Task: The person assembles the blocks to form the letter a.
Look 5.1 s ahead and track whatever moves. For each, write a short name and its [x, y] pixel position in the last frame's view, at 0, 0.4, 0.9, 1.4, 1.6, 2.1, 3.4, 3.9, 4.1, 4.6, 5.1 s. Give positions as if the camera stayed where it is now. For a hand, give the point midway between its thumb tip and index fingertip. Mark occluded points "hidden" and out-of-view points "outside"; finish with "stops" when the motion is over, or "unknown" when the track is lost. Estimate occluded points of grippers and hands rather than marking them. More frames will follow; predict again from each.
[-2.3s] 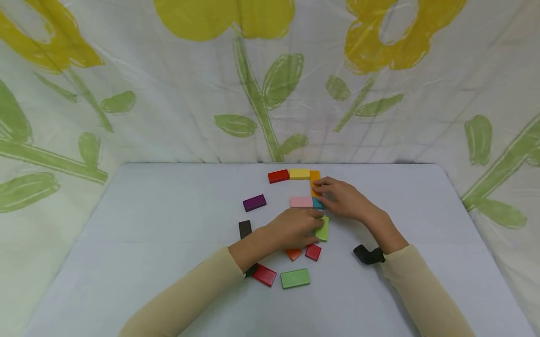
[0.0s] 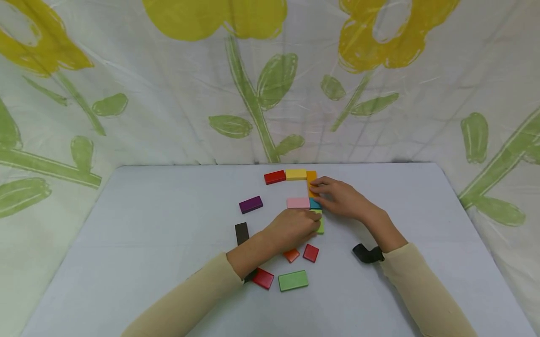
purple rectangular block: [251, 204] [251, 204] [251, 204] [251, 204] [251, 204] [251, 204] [254, 202] [257, 202] [262, 202] [272, 202] [275, 201]
left hand: [314, 232] [314, 231] [314, 230] [310, 228] [299, 221] [263, 200] [253, 204] [257, 202] [261, 203] [272, 203] [275, 203]

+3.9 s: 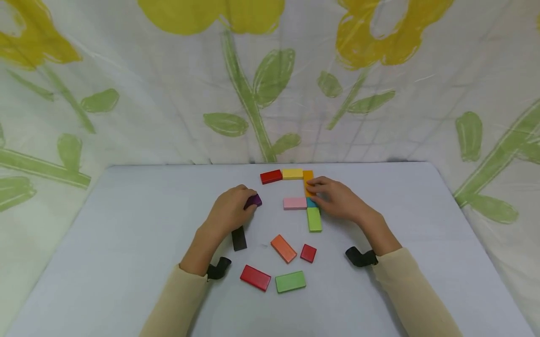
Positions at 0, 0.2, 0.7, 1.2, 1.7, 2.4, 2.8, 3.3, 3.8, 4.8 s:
purple rectangular block: [253, 201] [259, 202] [269, 202] [272, 201] [275, 204] stops
left hand: [253, 202] [257, 203] [269, 203] [272, 202] [275, 205] stops

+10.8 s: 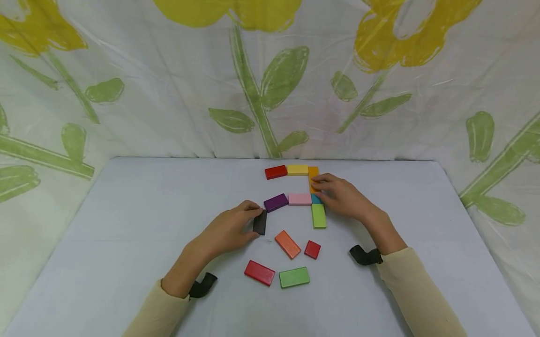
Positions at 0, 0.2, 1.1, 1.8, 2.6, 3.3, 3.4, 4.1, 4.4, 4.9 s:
left hand: [257, 224] [258, 225] [258, 224] [259, 225] [269, 232] [276, 241] [276, 241] [267, 243] [263, 268] [261, 277]

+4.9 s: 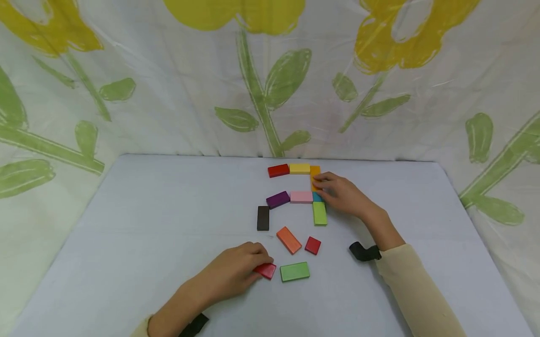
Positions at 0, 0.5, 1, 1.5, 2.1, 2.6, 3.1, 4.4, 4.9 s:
pinkish red rectangular block: [265, 270] [265, 270] [266, 267] [271, 259] [277, 252] [277, 248] [275, 244] stops
left hand: [263, 270] [262, 271] [262, 268] [266, 258] [272, 249] [271, 246] [264, 248] [270, 259] [270, 252]

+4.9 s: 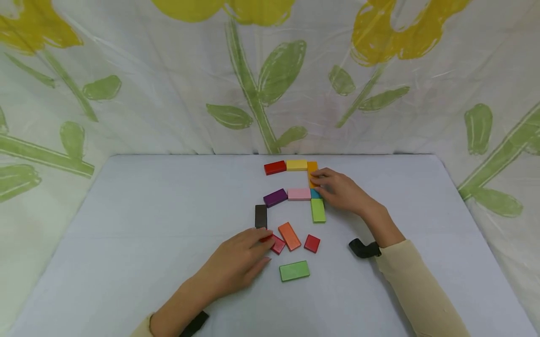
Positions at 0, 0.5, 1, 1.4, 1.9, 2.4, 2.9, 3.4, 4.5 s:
left hand: [268, 253] [263, 223] [267, 238] [268, 235] stops
right hand: [310, 184] [310, 185] [310, 185] [310, 185] [310, 185] [309, 185] [310, 185] [309, 185] [302, 213]

